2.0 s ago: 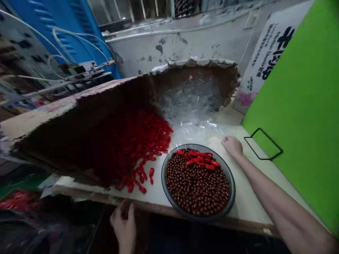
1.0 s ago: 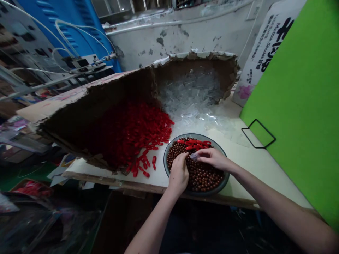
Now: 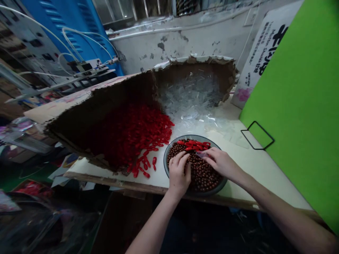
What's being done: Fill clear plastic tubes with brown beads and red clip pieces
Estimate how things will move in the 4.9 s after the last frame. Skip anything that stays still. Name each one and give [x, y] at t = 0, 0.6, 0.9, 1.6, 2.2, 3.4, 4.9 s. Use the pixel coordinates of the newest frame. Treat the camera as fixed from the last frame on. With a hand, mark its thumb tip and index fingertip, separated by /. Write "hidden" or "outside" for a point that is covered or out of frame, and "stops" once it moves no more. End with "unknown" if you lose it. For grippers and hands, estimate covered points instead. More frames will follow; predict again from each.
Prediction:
clear plastic tube: [201, 155] [190, 160] [195, 160] [195, 147] [198, 145] [194, 148] [179, 150]
left hand: [188, 163]/[190, 154] [182, 160]/[186, 155] [181, 160]/[185, 154] [197, 155]/[195, 147] [200, 153]/[197, 146] [199, 155]/[199, 148] [182, 152]/[183, 150]
right hand: [203, 157]/[200, 156] [194, 163]/[192, 162] [199, 160]/[196, 157] [202, 154]/[195, 144] [203, 152]/[197, 143] [202, 153]/[194, 145] [206, 157]/[202, 154]

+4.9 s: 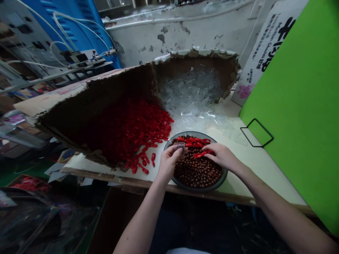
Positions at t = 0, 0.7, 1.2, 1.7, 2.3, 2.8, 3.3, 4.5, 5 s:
clear plastic tube: [179, 146] [183, 151] [196, 154] [195, 156] [195, 161] [194, 164] [202, 167] hidden hidden
red plastic clip piece: [199, 155] [199, 154] [202, 148] [200, 152] [201, 154] [202, 159] [208, 166] hidden hidden
left hand: [182, 149]/[184, 146] [187, 153]/[186, 152] [201, 156]/[202, 155] [198, 159]/[200, 156] [198, 155]/[199, 158] [196, 149]/[196, 161] [202, 151]/[201, 167] [121, 195]/[117, 194] [191, 157]/[193, 150]
right hand: [206, 153]/[202, 151] [204, 155]/[202, 153] [204, 150]/[200, 146] [201, 156]/[200, 151] [200, 132]/[192, 136] [196, 140]/[191, 144] [206, 132]/[195, 138] [234, 142]/[233, 136] [208, 148]/[203, 136]

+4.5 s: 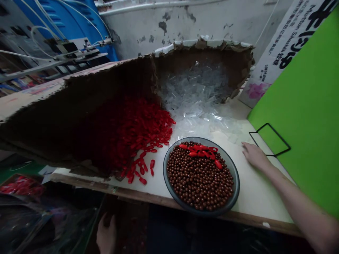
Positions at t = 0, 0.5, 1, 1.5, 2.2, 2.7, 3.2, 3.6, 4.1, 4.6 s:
clear plastic tube: hidden [216, 175] [207, 171] [206, 168] [205, 163] [210, 159] [212, 163] [213, 161] [214, 167] [214, 176]
left hand: [115, 209]/[110, 207] [198, 177]/[200, 167] [199, 172]/[199, 166] [201, 164]/[204, 158] [205, 171]/[204, 158] [213, 171]/[208, 154] [206, 174]/[210, 157] [213, 172]/[211, 157] [217, 176]/[216, 164] [218, 187]/[217, 175]
right hand: [242, 150]/[241, 143] [220, 167]/[212, 149] [214, 175]/[210, 172] [202, 171]/[197, 170] [210, 168]/[205, 158] [220, 171]/[214, 152] [224, 174]/[217, 152] [223, 174]/[216, 152] [226, 173]/[217, 155] [226, 182]/[225, 177]

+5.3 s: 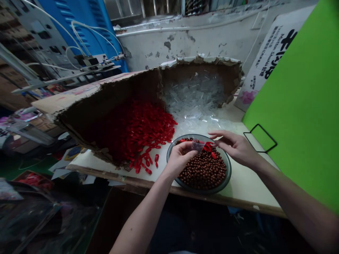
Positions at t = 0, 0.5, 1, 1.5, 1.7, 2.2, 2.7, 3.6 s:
clear plastic tube: [198, 147] [201, 149] [186, 149] [190, 153] [192, 153] [196, 155] [197, 158] [205, 166]
red plastic clip piece: hidden hidden hidden [204, 145] [201, 146] [199, 148] [201, 151] [209, 159]
left hand: [199, 152]/[199, 146] [204, 155]/[204, 149] [188, 153]/[187, 150] [191, 154]/[191, 152] [192, 154]/[192, 151] [196, 155]/[196, 154] [199, 155]/[199, 157] [207, 160]/[207, 163]
right hand: [215, 144]/[207, 137] [212, 151]/[198, 144] [212, 153]/[211, 149] [209, 151]/[204, 145] [207, 152]/[201, 143] [210, 154]/[202, 144] [206, 152]/[204, 151] [232, 147]/[218, 138]

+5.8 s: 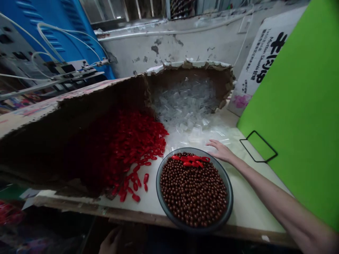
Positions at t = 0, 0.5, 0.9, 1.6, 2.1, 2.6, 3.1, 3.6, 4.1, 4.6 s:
bunch of clear plastic tubes: [215, 145] [248, 182] [258, 212] stops
clear plastic tube: hidden hidden [211, 180] [190, 181] [195, 179] [196, 173] [195, 176] [176, 178] [181, 181] [192, 185]
red plastic clip piece: hidden hidden hidden hidden hidden hidden hidden [193, 163] [193, 164] [198, 174]
left hand: [123, 228]/[124, 228] [135, 203]/[135, 199] [182, 185]/[185, 177] [180, 190]/[185, 176] [187, 188]/[188, 174] [199, 183]/[194, 167] [196, 183]/[193, 171] [179, 181]/[175, 177] [183, 182]/[181, 176] [193, 187]/[194, 178]
right hand: [208, 152]/[206, 145] [230, 164]/[226, 158] [211, 184]/[208, 178] [193, 188]/[188, 184] [197, 186]/[193, 174] [205, 171]/[199, 159] [203, 176]/[197, 164] [195, 168]/[192, 163] [200, 167]/[199, 163] [199, 178]/[194, 169]

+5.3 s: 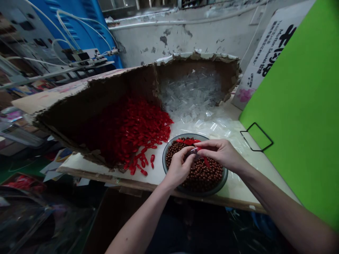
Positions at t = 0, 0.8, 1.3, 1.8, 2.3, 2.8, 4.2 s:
clear plastic tube: [194, 152] [202, 170] [164, 188] hidden hidden hidden hidden
red plastic clip piece: [198, 150] [208, 170] [171, 188] hidden hidden hidden hidden
left hand: [195, 156]/[197, 150] [202, 159]/[200, 170] [163, 179]/[164, 188] [126, 223]/[124, 216] [179, 160]/[181, 154] [183, 162]/[188, 156] [204, 165]/[204, 153]
right hand: [198, 152]/[194, 145] [207, 136]/[188, 140] [219, 151]/[212, 148] [237, 179]/[228, 172] [209, 156]/[209, 154] [196, 159]/[192, 162] [209, 156]/[205, 152]

